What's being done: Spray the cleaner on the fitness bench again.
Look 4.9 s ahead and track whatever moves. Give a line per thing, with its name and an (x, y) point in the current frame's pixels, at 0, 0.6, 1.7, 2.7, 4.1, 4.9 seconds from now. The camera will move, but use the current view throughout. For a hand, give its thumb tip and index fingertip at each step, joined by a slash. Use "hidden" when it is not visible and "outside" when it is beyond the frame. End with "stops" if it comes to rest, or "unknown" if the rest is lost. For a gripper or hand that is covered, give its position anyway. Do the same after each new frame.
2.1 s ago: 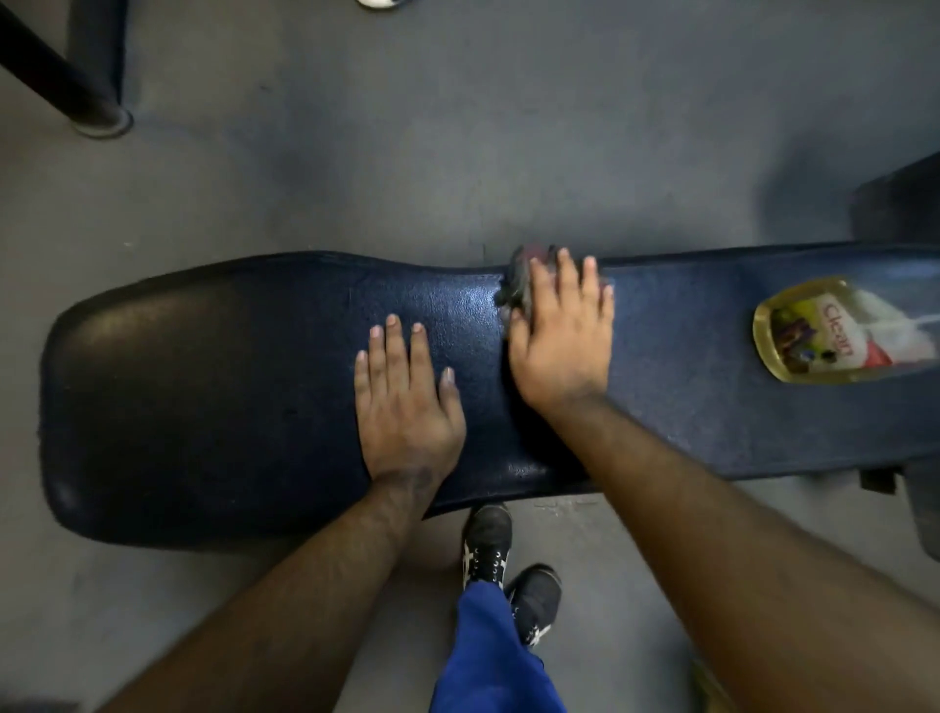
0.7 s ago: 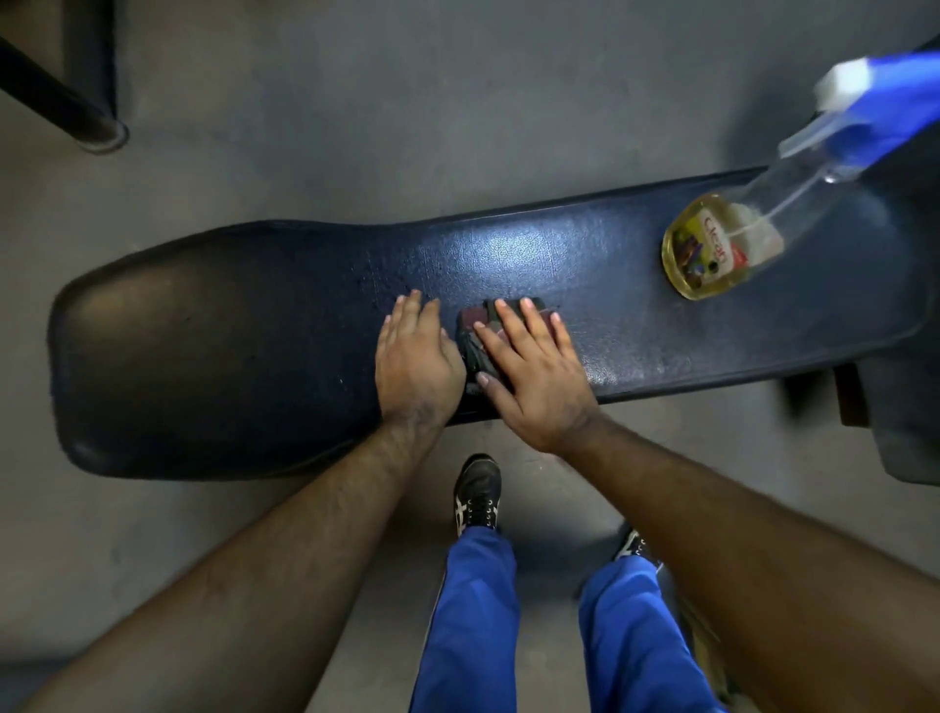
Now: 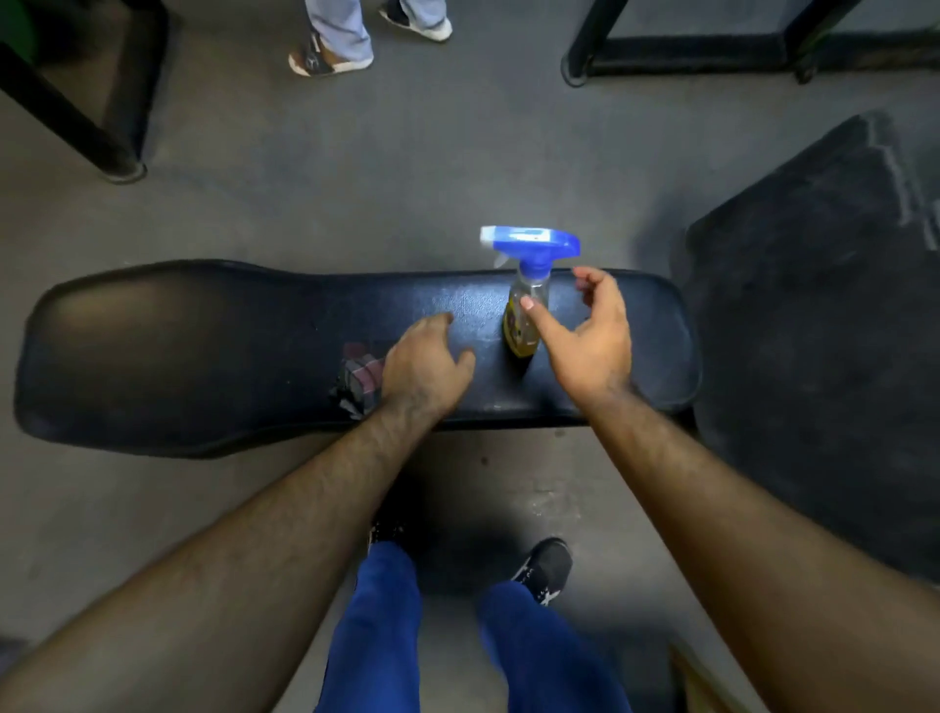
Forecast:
clear spray bottle with blue trigger head: (529, 294) (504, 292) (494, 388) (644, 404) (599, 467) (498, 472)
left hand: (468, 343)/(445, 310) (425, 324)/(409, 297) (435, 324)/(406, 299) (593, 355)/(569, 320) (507, 373)/(483, 344) (432, 383)/(415, 351)
right hand: (525, 302)/(565, 281) (456, 260)/(482, 242) (435, 298)/(455, 309) (608, 312)/(622, 320) (565, 392)/(581, 403) (463, 401)/(475, 409)

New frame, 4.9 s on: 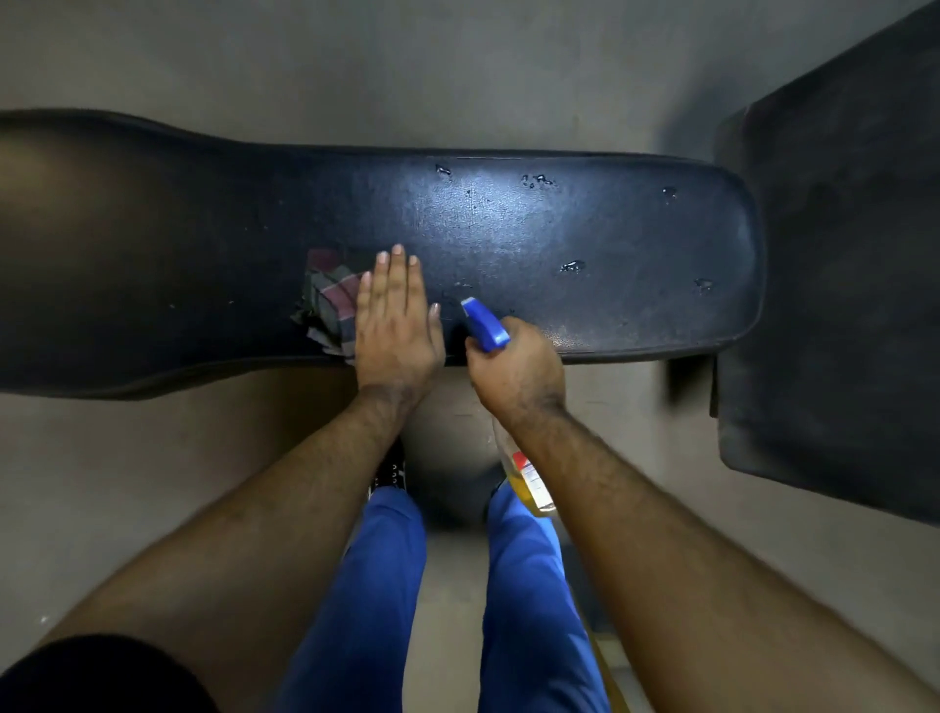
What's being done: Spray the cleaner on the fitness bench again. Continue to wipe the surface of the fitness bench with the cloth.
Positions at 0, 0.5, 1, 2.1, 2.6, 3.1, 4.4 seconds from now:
plaid cleaning cloth: (335, 303) (335, 303) (335, 303) (335, 303) (337, 305) (366, 286) (411, 212)
clear spray bottle with blue trigger head: (514, 422) (413, 336) (170, 145) (155, 167) stops
left hand: (430, 308)/(406, 264) (379, 338)/(384, 300) (237, 247)/(221, 176) (205, 247)/(177, 166) (213, 317)/(201, 302) (301, 348)/(283, 302) (341, 283)/(327, 238)
right hand: (474, 335)/(489, 346) (359, 268)/(359, 265) (90, 138)/outside (137, 202)/(134, 118) (268, 285)/(281, 259) (308, 321)/(312, 269) (366, 237)/(369, 187)

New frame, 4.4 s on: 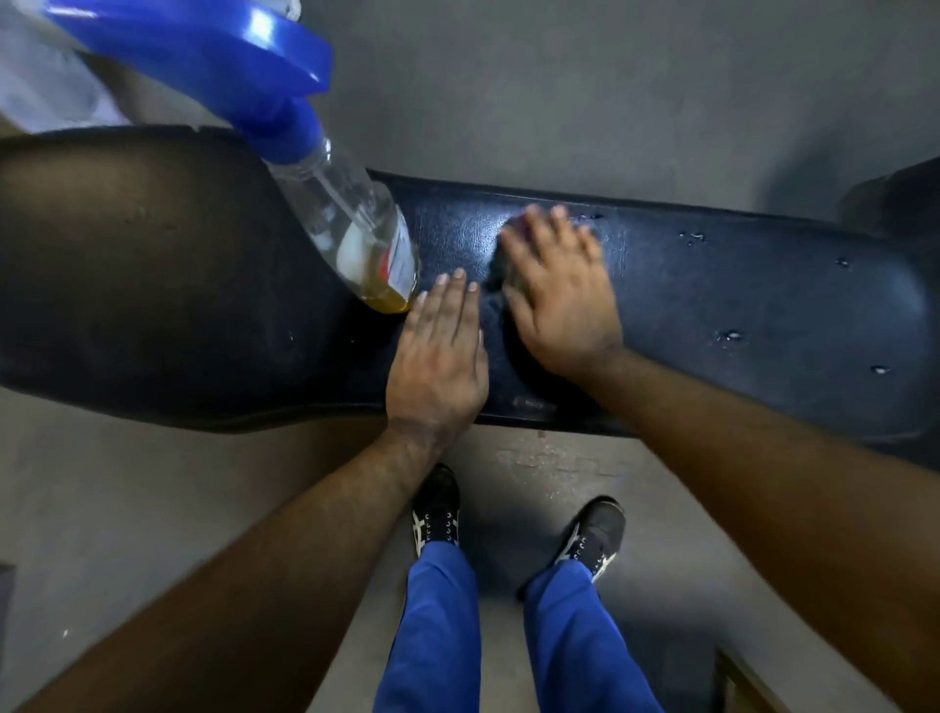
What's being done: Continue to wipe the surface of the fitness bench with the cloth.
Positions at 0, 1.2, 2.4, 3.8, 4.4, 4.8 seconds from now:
plaid cleaning cloth: (536, 257) (612, 283) (676, 224) (672, 379) (695, 283) (779, 252)
left hand: (475, 332)/(465, 282) (505, 337)/(495, 288) (585, 292)/(569, 245) (697, 303)/(685, 260) stops
right hand: (509, 284)/(514, 230) (588, 312)/(620, 257) (678, 227)/(690, 189) (716, 412)/(707, 354) (735, 305)/(739, 246) (821, 251)/(833, 211)

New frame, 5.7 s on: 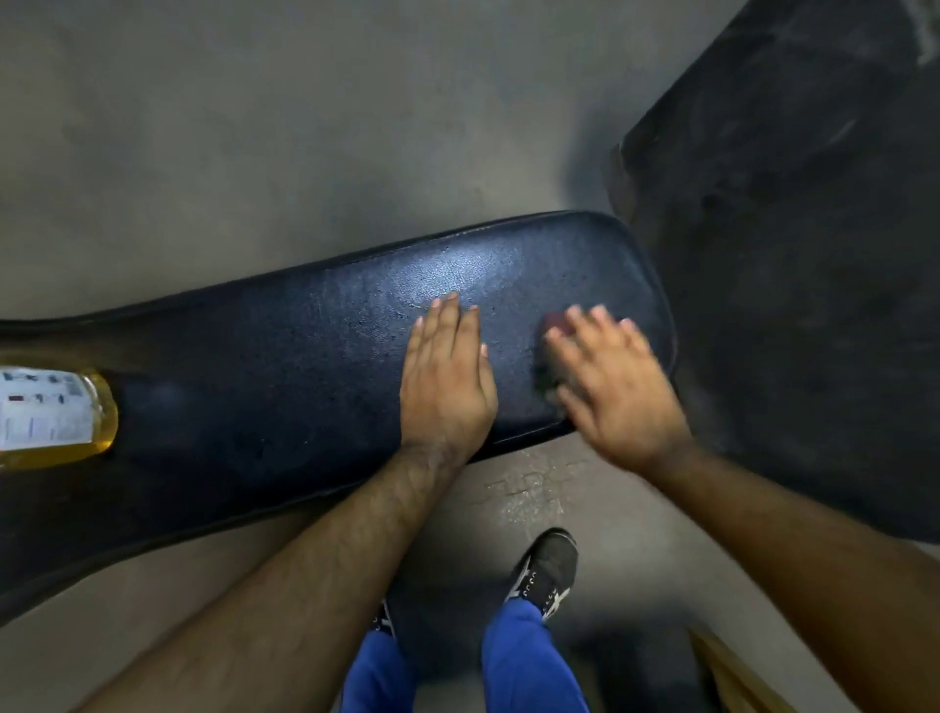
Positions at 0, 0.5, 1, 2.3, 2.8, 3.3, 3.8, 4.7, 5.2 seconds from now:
plaid cleaning cloth: (570, 357) (590, 327) (572, 225) (600, 328) (525, 315) (451, 259) (482, 311) (420, 294) (376, 264)
left hand: (477, 348)/(468, 309) (528, 284)/(504, 244) (528, 284)/(502, 242) (519, 288)/(503, 249) (439, 329)/(406, 287) (410, 327)/(380, 290) (378, 354)/(364, 307) (293, 387)/(270, 341) (281, 386)/(254, 343)
right hand: (563, 383)/(563, 325) (577, 356)/(574, 303) (557, 245)/(554, 208) (574, 366)/(586, 311) (528, 345)/(514, 291) (442, 292)/(437, 245) (467, 348)/(477, 294) (399, 324)/(419, 272) (358, 282)/(374, 240)

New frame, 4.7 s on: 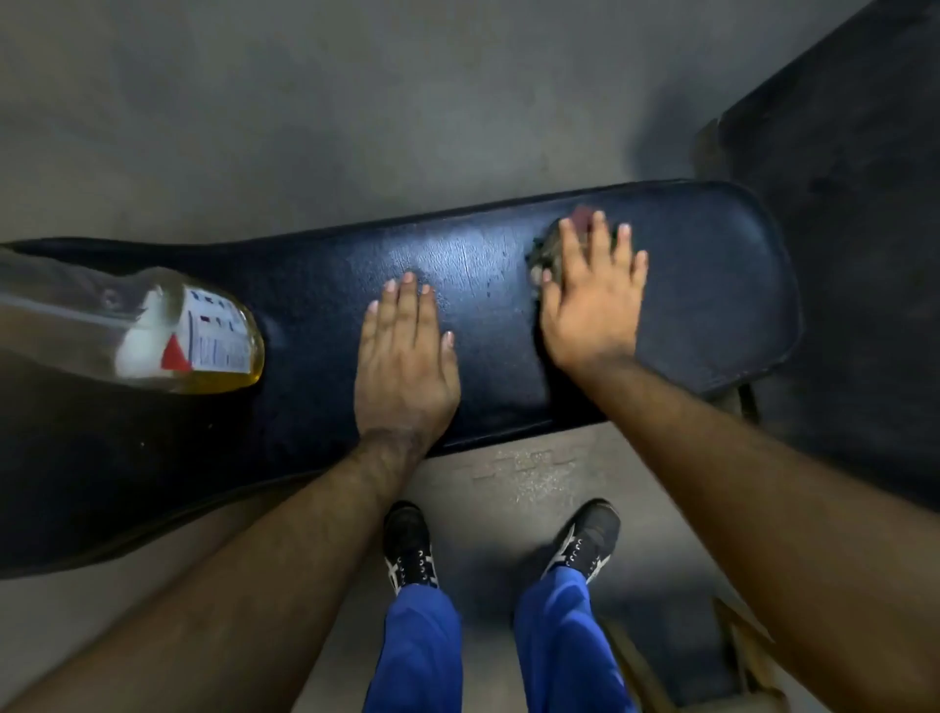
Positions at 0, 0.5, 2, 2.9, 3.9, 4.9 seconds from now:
plaid cleaning cloth: (567, 253) (522, 218) (396, 292) (430, 274) (341, 369) (246, 281)
clear spray bottle with blue trigger head: (96, 323) (96, 323) (96, 323) (96, 323) (96, 323) (90, 238)
left hand: (441, 335)/(416, 288) (428, 334)/(400, 289) (352, 380)/(322, 330) (339, 388)/(322, 336) (223, 461)/(204, 419) outside
right hand: (546, 281)/(564, 230) (508, 235)/(517, 193) (405, 320)/(392, 261) (422, 304)/(431, 246) (320, 403)/(341, 339) (225, 320)/(247, 259)

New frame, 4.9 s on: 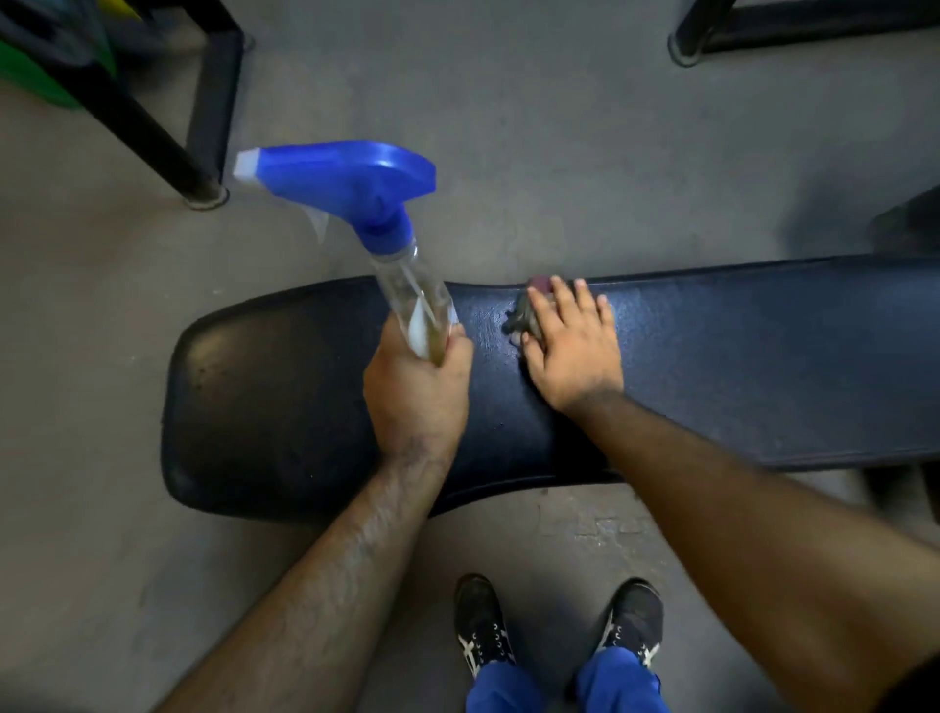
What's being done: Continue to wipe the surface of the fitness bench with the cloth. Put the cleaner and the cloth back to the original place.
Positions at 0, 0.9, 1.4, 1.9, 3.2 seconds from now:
plaid cleaning cloth: (539, 312) (533, 463) (831, 672) outside outside
clear spray bottle with blue trigger head: (404, 276) (439, 382) (830, 580) hidden hidden
left hand: (455, 323)/(428, 311) (481, 436)/(461, 407) (757, 638)/(722, 582) outside unknown
right hand: (525, 340)/(535, 296) (538, 501)/(519, 451) (817, 689)/(803, 652) outside outside

